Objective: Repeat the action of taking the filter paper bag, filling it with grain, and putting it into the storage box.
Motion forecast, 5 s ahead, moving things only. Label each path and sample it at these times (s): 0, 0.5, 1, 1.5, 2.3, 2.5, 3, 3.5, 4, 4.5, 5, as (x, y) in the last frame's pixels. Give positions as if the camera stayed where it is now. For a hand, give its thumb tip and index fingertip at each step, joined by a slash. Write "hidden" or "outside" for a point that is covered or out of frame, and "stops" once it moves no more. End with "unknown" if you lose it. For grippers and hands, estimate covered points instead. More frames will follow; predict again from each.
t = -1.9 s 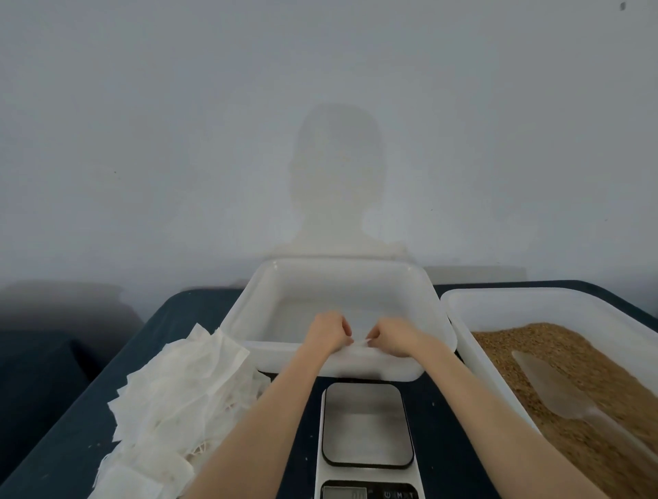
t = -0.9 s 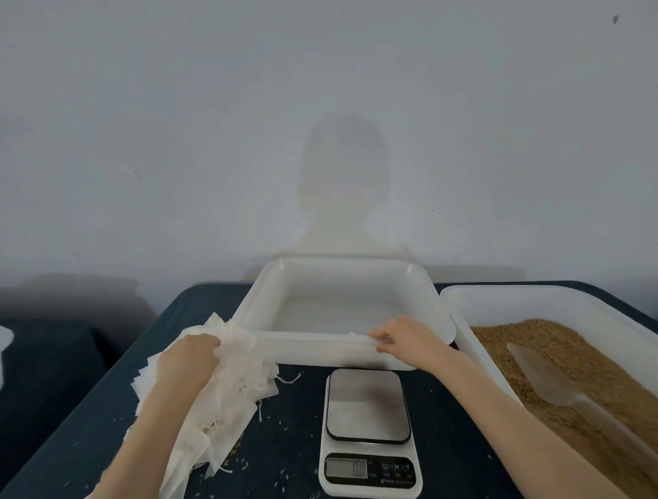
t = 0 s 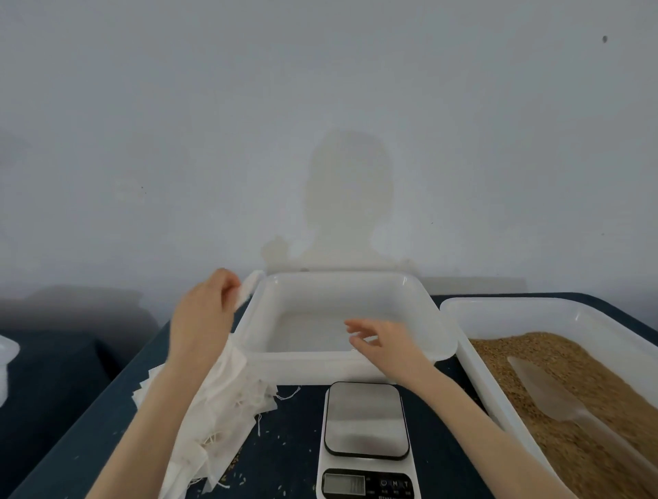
white filter paper bag: (245, 289) (364, 347) (371, 375) (378, 369) (371, 358) (370, 358) (372, 371) (367, 374) (404, 358) (509, 367) (472, 363)
clear plastic scoop: (569, 406) (569, 406) (569, 406) (569, 406) (569, 406) (569, 406) (569, 406) (569, 406) (569, 406) (579, 409) (611, 389)
left hand: (229, 288)/(235, 291) (350, 326)/(356, 326) (365, 351)/(364, 342) (391, 390)/(381, 341) (388, 376)/(363, 348) (392, 375)/(368, 358) (393, 391)/(381, 361) (377, 393)/(373, 365) (405, 379)/(401, 356) (507, 386)/(505, 358) (474, 382)/(469, 359)
right hand: (350, 334)/(342, 318) (375, 338)/(367, 341) (383, 361)/(380, 363) (386, 357)/(379, 361) (384, 358)/(385, 362) (380, 368)/(378, 369) (376, 381)/(402, 391) (383, 369)/(392, 380) (489, 345)/(478, 349) (576, 424)/(589, 420) (651, 391)/(636, 402)

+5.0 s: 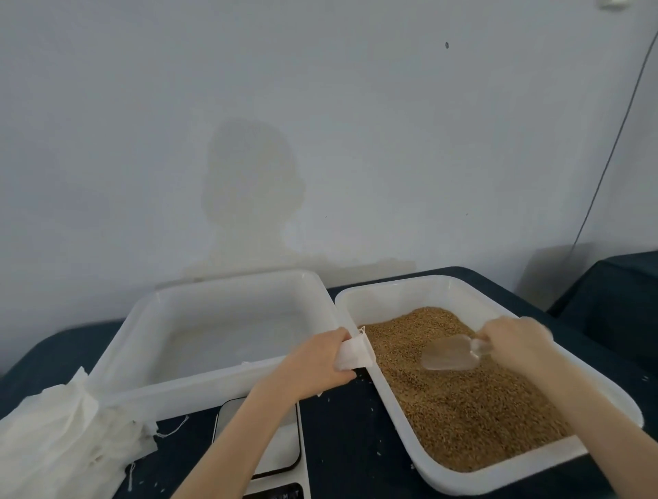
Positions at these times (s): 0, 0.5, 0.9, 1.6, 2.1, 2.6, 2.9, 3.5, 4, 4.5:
white filter paper bag: (355, 352) (340, 355) (333, 354) (255, 367) (247, 381) (238, 397) (250, 395) (256, 396) (250, 394) (255, 380)
clear plastic scoop: (465, 351) (433, 357) (423, 337) (322, 352) (291, 364) (290, 370) (298, 365) (292, 344) (303, 347) (318, 349)
left hand: (357, 371)/(352, 349) (340, 374)/(336, 354) (339, 374)/(332, 355) (276, 385)/(263, 360) (272, 395)/(262, 360) (261, 412)/(263, 356) (274, 406)/(264, 345) (290, 391)/(266, 333) (277, 380)/(260, 326) (272, 362)/(269, 325)
right hand: (494, 345)/(485, 357) (447, 367)/(439, 356) (452, 357)/(433, 335) (367, 351)/(343, 336) (337, 357)/(311, 344) (336, 355)/(308, 347) (343, 350)/(313, 344) (335, 299)/(293, 308) (344, 334)/(311, 329) (351, 349)/(327, 334)

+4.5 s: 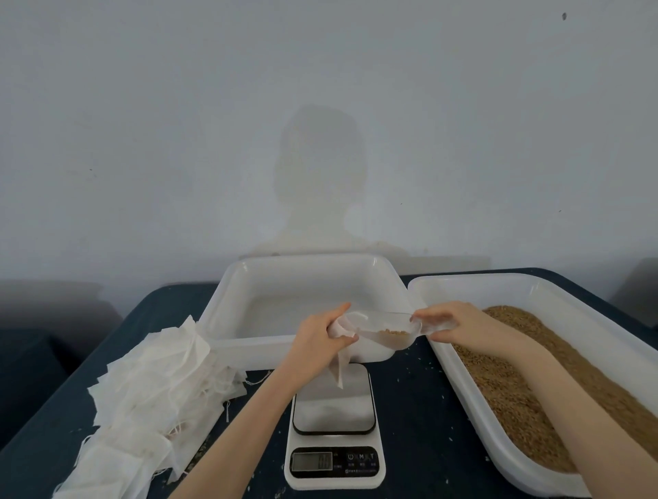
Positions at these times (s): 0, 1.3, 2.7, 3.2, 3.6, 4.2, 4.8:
white filter paper bag: (340, 348) (323, 382) (327, 300) (330, 331) (326, 331) (320, 330) (320, 330)
white filter paper bag: hidden hidden hidden hidden hidden (208, 359) (230, 380)
clear plastic scoop: (404, 328) (497, 373) stops
left hand: (355, 334)/(352, 301) (293, 361)/(299, 341) (330, 302)/(328, 282) (323, 329)/(321, 330) (223, 319)/(211, 301) (192, 348)/(196, 360) (227, 349)/(239, 346)
right hand: (431, 334)/(407, 317) (490, 349)/(502, 354) (334, 290)/(336, 304) (342, 324)/(326, 327) (298, 317)/(285, 323) (225, 367)/(212, 357) (228, 335)/(222, 332)

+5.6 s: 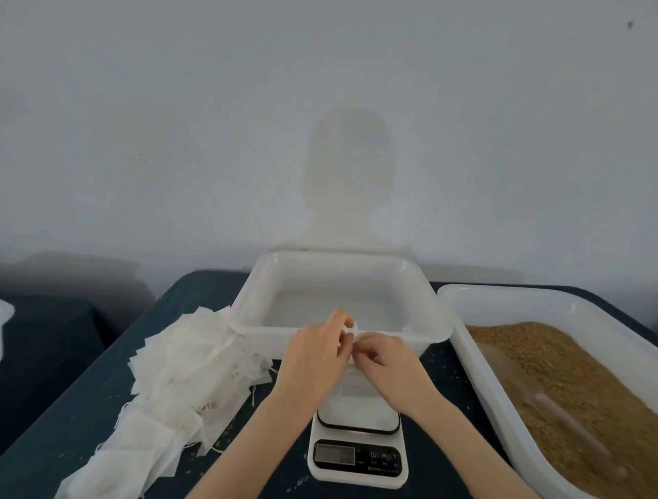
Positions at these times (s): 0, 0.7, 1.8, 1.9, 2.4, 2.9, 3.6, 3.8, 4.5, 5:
white filter paper bag: (351, 355) (369, 365) (450, 355) (454, 358) (448, 360) (435, 362) (431, 357) (427, 351) (420, 354) (396, 357)
clear plastic scoop: (528, 390) (528, 390) (533, 392) (538, 388) (572, 376) (529, 366) (547, 359) (546, 354) (512, 370) (459, 361)
left hand: (352, 327)/(351, 317) (384, 385)/(382, 347) (458, 372)/(441, 353) (464, 376)/(448, 357) (459, 378)/(447, 350) (446, 382)/(436, 356) (441, 379)/(429, 355) (439, 373)/(428, 349) (433, 375)/(428, 342) (418, 375)/(412, 334)
right hand: (354, 352)/(337, 363) (373, 370)/(359, 359) (537, 411)/(542, 392) (538, 389)/(549, 391) (594, 384)/(587, 387) (547, 384)/(535, 371) (574, 390)/(556, 364) (572, 388)/(552, 359) (543, 393)/(513, 365) (487, 373)/(460, 355)

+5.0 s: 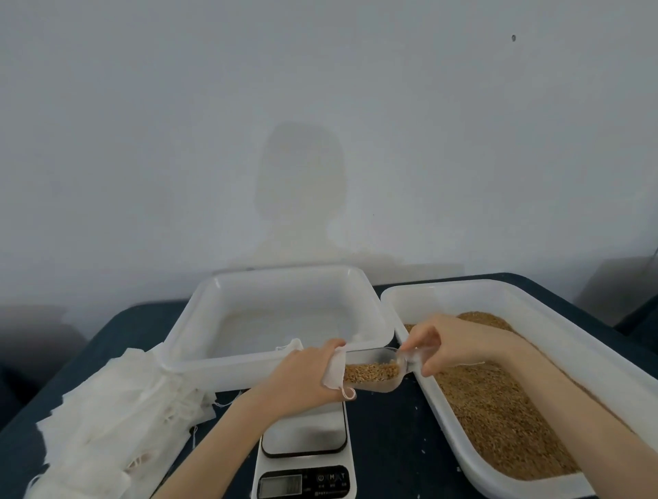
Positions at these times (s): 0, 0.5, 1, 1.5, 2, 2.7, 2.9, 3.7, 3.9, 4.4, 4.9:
white filter paper bag: (335, 371) (320, 377) (319, 375) (318, 377) (319, 377) (319, 375) (319, 375) (309, 368) (308, 367) (306, 363) (326, 372)
clear plastic scoop: (392, 366) (370, 358) (361, 338) (360, 341) (360, 339) (361, 343) (360, 343) (363, 343) (368, 347) (373, 348) (367, 333)
left hand: (356, 387)/(350, 345) (350, 393)/(331, 361) (355, 381)/(332, 356) (355, 386)/(330, 362) (356, 385)/(336, 357) (352, 384)/(332, 360) (352, 385)/(332, 363) (343, 380)/(327, 352) (344, 381)/(328, 350) (342, 373)/(331, 347) (363, 383)/(341, 356)
right hand: (420, 374)/(393, 359) (397, 357)/(369, 345) (397, 306)/(357, 317) (396, 310)/(356, 321) (393, 311)/(357, 314) (391, 305)/(376, 313) (388, 304)/(377, 316) (397, 333)/(369, 326) (394, 348)/(368, 335) (399, 353)/(376, 337) (396, 293)/(369, 318)

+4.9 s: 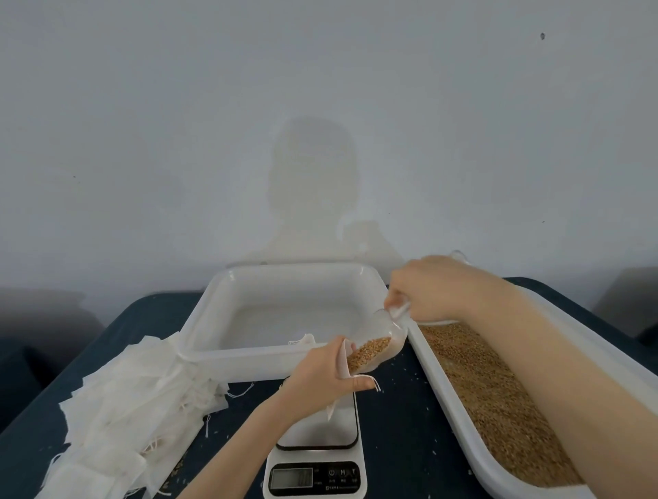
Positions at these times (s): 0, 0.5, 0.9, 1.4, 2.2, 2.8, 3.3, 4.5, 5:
white filter paper bag: (342, 368) (324, 360) (332, 357) (326, 358) (316, 397) (298, 403) (298, 403) (320, 363) (336, 345)
clear plastic scoop: (387, 331) (381, 336) (397, 344) (424, 328) (480, 385) stops
left hand: (378, 381)/(356, 354) (360, 367)/(343, 346) (367, 366)/(357, 345) (343, 335)/(348, 335) (308, 377)/(315, 377) (266, 378)/(273, 369) (259, 382)/(262, 382) (342, 405)/(309, 332) (349, 373)/(345, 361)
right hand: (416, 292)/(387, 317) (413, 335)/(384, 323) (423, 348)/(398, 333) (446, 349)/(429, 322) (494, 389)/(501, 394) (342, 375)/(338, 383) (335, 394)/(330, 403) (326, 347)/(329, 364) (436, 305)/(439, 332)

